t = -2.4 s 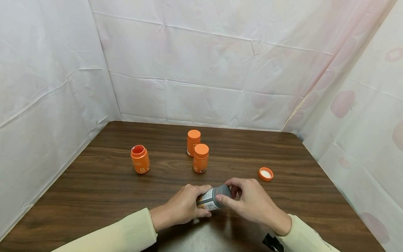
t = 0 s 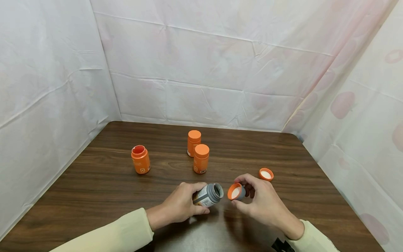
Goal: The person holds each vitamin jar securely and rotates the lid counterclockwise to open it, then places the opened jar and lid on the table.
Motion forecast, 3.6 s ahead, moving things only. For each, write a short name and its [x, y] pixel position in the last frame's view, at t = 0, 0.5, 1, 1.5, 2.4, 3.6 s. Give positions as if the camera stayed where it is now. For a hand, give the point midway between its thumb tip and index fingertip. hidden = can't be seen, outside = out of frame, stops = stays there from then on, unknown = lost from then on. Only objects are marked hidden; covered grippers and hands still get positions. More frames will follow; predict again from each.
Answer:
gray vitamin jar: [208, 196] [205, 195] [203, 194] [200, 191] [196, 189] [186, 184]
gray lid with orange and white interior: [236, 192] [240, 189] [246, 183] [251, 175] [250, 171] [249, 170]
left hand: [210, 206] [208, 204] [206, 204] [204, 198] [200, 195] [189, 188]
right hand: [234, 196] [239, 193] [247, 185] [250, 177] [249, 171] [245, 165]

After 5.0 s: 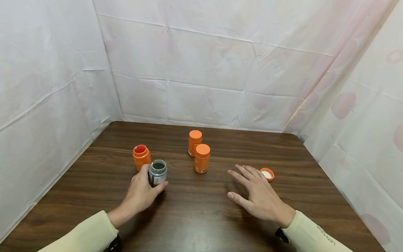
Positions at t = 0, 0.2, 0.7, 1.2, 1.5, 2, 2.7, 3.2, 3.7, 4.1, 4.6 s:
gray vitamin jar: [157, 174] [153, 173] [146, 171] [140, 170] [137, 172] stops
left hand: [158, 176] [153, 175] [144, 175] [138, 173] [136, 175] [136, 168] [149, 159] [168, 158] [183, 165] [189, 165] [197, 163]

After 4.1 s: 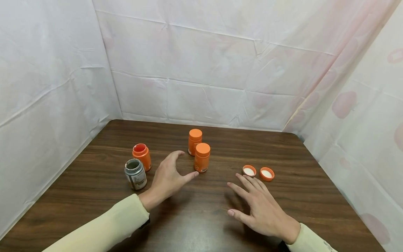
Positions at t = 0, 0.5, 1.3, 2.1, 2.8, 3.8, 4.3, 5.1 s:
orange vitamin jar with orange lid: [202, 158] [202, 158] [202, 158] [202, 157] [201, 160] [199, 169] [200, 174] [205, 183]
left hand: [190, 164] [197, 162] [201, 159] [203, 158] [202, 161] [200, 171] [201, 177] [205, 187]

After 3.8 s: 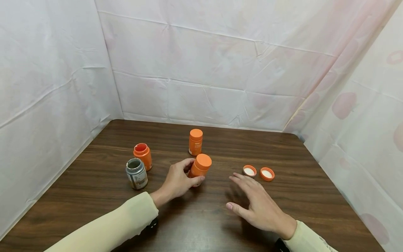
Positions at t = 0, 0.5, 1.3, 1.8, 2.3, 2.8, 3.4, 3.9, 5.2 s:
orange vitamin jar with orange lid: [200, 169] [201, 173] [206, 182] [209, 188] [212, 193] stops
left hand: [200, 170] [201, 176] [206, 187] [210, 193] [213, 198] [214, 200] stops
right hand: [227, 192] [228, 190] [225, 190] [223, 189] [220, 190] [218, 190] stops

